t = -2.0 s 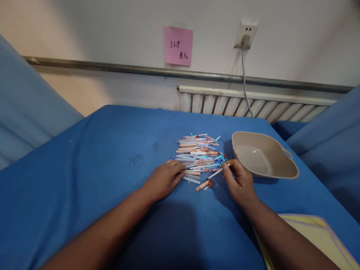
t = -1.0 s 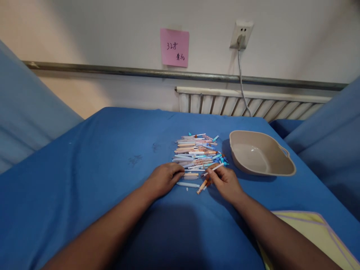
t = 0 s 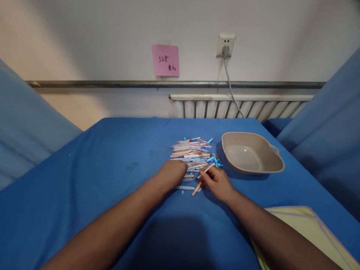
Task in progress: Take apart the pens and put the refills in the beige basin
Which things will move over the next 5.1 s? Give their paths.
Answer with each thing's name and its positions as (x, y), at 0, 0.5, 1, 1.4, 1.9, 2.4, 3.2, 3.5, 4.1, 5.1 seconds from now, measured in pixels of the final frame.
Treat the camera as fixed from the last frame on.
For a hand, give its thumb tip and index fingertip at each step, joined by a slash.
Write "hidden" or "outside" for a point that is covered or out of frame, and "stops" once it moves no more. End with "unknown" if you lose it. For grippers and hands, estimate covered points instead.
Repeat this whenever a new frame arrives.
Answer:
left hand: (184, 172)/(183, 174) (189, 171)/(188, 172) (184, 174)/(183, 176) (190, 181)/(185, 179) (191, 180)/(190, 179) (191, 181)/(190, 180) (194, 181)/(194, 178) (179, 171)/(180, 171) (188, 192)/(190, 191) (184, 193)/(186, 190)

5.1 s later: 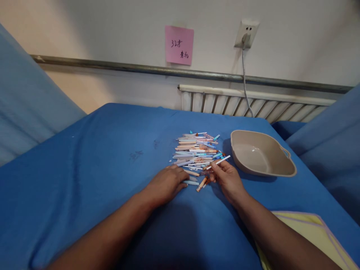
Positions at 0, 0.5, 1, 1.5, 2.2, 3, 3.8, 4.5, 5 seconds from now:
white pen refill: (218, 163) (218, 162) (221, 162) (219, 163) (210, 169) (203, 178) (205, 172) (193, 163) (192, 162)
pale blue lower pen barrel: (191, 182) (190, 182) (192, 175) (197, 176) (198, 186) (195, 191) (195, 189) (186, 180) (182, 177)
left hand: (189, 186)/(190, 184) (188, 183)/(188, 182) (192, 177)/(190, 179) (198, 181)/(196, 183) (203, 183)/(206, 185) (202, 184)/(207, 185) (202, 184)/(205, 182) (193, 171)/(193, 169) (190, 167)/(190, 166)
right hand: (212, 163)/(209, 168) (213, 163)/(209, 168) (214, 164)/(211, 166) (208, 168)/(206, 170) (219, 162)/(217, 148) (206, 171)/(201, 167) (215, 164)/(209, 160) (212, 177)/(210, 177) (220, 169)/(217, 167)

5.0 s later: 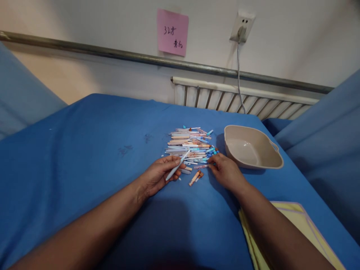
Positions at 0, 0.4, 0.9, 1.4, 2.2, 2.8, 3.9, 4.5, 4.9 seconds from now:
pale blue lower pen barrel: (173, 172) (172, 169) (173, 170) (175, 171) (182, 171) (180, 174) stops
blue patterned upper pen barrel: hidden hidden hidden hidden (203, 163) (193, 170) (191, 176) (197, 174) (197, 172)
left hand: (181, 162)/(182, 162) (179, 161)/(180, 160) (180, 162)/(182, 161) (181, 165)/(182, 161) (186, 172)/(189, 169) (188, 176)/(191, 171) (189, 178)/(193, 172) (188, 177)/(192, 169) (188, 175)/(192, 169)
right hand: (212, 165)/(209, 163) (210, 163)/(207, 156) (204, 166)/(203, 165) (204, 170)/(204, 168) (209, 159)/(206, 164) (200, 167)/(196, 170) (194, 177)/(196, 176) (195, 176)/(192, 175) (194, 177)/(192, 169)

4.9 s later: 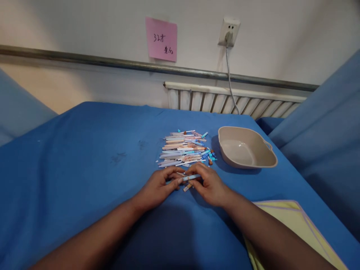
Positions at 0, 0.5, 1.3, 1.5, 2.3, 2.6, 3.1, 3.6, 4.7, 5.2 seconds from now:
pale blue lower pen barrel: (175, 181) (175, 182) (173, 181) (170, 173) (170, 175) (169, 174) (170, 173) (172, 181) (175, 185) (176, 185)
blue patterned upper pen barrel: (192, 177) (194, 179) (185, 174) (180, 164) (182, 169) (182, 168) (185, 170) (187, 176) stops
left hand: (183, 181)/(186, 174) (183, 182)/(186, 174) (183, 182)/(186, 185) (180, 174)/(182, 175) (180, 175)/(183, 172) (178, 174)/(182, 171) (177, 176)/(181, 172) (182, 182)/(184, 186) stops
right hand: (189, 183)/(186, 174) (188, 184)/(187, 175) (204, 169)/(199, 164) (211, 164)/(209, 163) (203, 164)/(200, 162) (200, 168)/(197, 166) (201, 172)/(194, 170) (197, 171)/(198, 172) (205, 162)/(197, 164) (199, 165)/(202, 171)

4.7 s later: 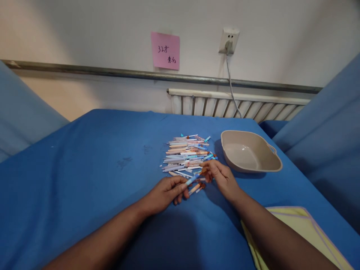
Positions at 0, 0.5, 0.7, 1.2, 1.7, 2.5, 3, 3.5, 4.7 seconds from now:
pale blue lower pen barrel: (180, 188) (180, 188) (181, 190) (180, 196) (177, 203) (180, 190) (225, 155) (249, 143) (238, 160)
blue patterned upper pen barrel: (191, 180) (192, 180) (193, 182) (194, 182) (193, 182) (180, 165) (227, 132) (255, 141) (251, 160)
brown pen topper: (203, 171) (202, 172) (202, 174) (203, 174) (202, 168) (180, 151) (231, 115) (264, 141) (260, 160)
left hand: (190, 186)/(190, 194) (189, 185)/(190, 192) (190, 187)/(192, 193) (191, 188)/(192, 195) (191, 187)/(192, 196) (181, 174)/(185, 174) (230, 143)/(224, 143) (248, 146)/(248, 145) (195, 155)/(194, 154)
right hand: (209, 166)/(201, 168) (203, 169)/(206, 175) (203, 170)/(208, 177) (207, 167)/(203, 176) (205, 166)/(205, 171) (206, 165)/(202, 169) (196, 171)/(193, 173) (196, 170)/(191, 169) (206, 163)/(203, 166)

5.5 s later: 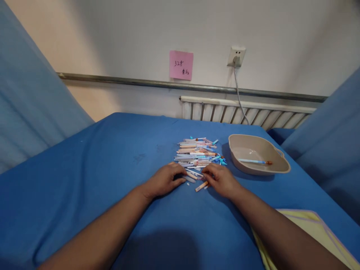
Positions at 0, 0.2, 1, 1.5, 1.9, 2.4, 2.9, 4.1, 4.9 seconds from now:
translucent gray pen barrel: (190, 179) (188, 180) (175, 164) (183, 162) (183, 165) (186, 165) (182, 169) (189, 175) (191, 178)
white pen refill: (195, 173) (195, 173) (195, 170) (212, 163) (210, 165) (210, 169) (206, 172) (214, 163) (211, 166)
left hand: (187, 182)/(189, 179) (188, 183)/(189, 180) (180, 164)/(181, 161) (185, 160)/(186, 159) (186, 165)/(185, 164) (186, 166)/(188, 168) (184, 164)/(185, 167) (192, 176)/(193, 178) (193, 180)/(194, 180)
right hand: (205, 176)/(202, 176) (202, 175)/(199, 176) (204, 175)/(201, 174) (215, 161)/(215, 165) (218, 158)/(216, 164) (217, 159)/(217, 168) (216, 160)/(213, 167) stops

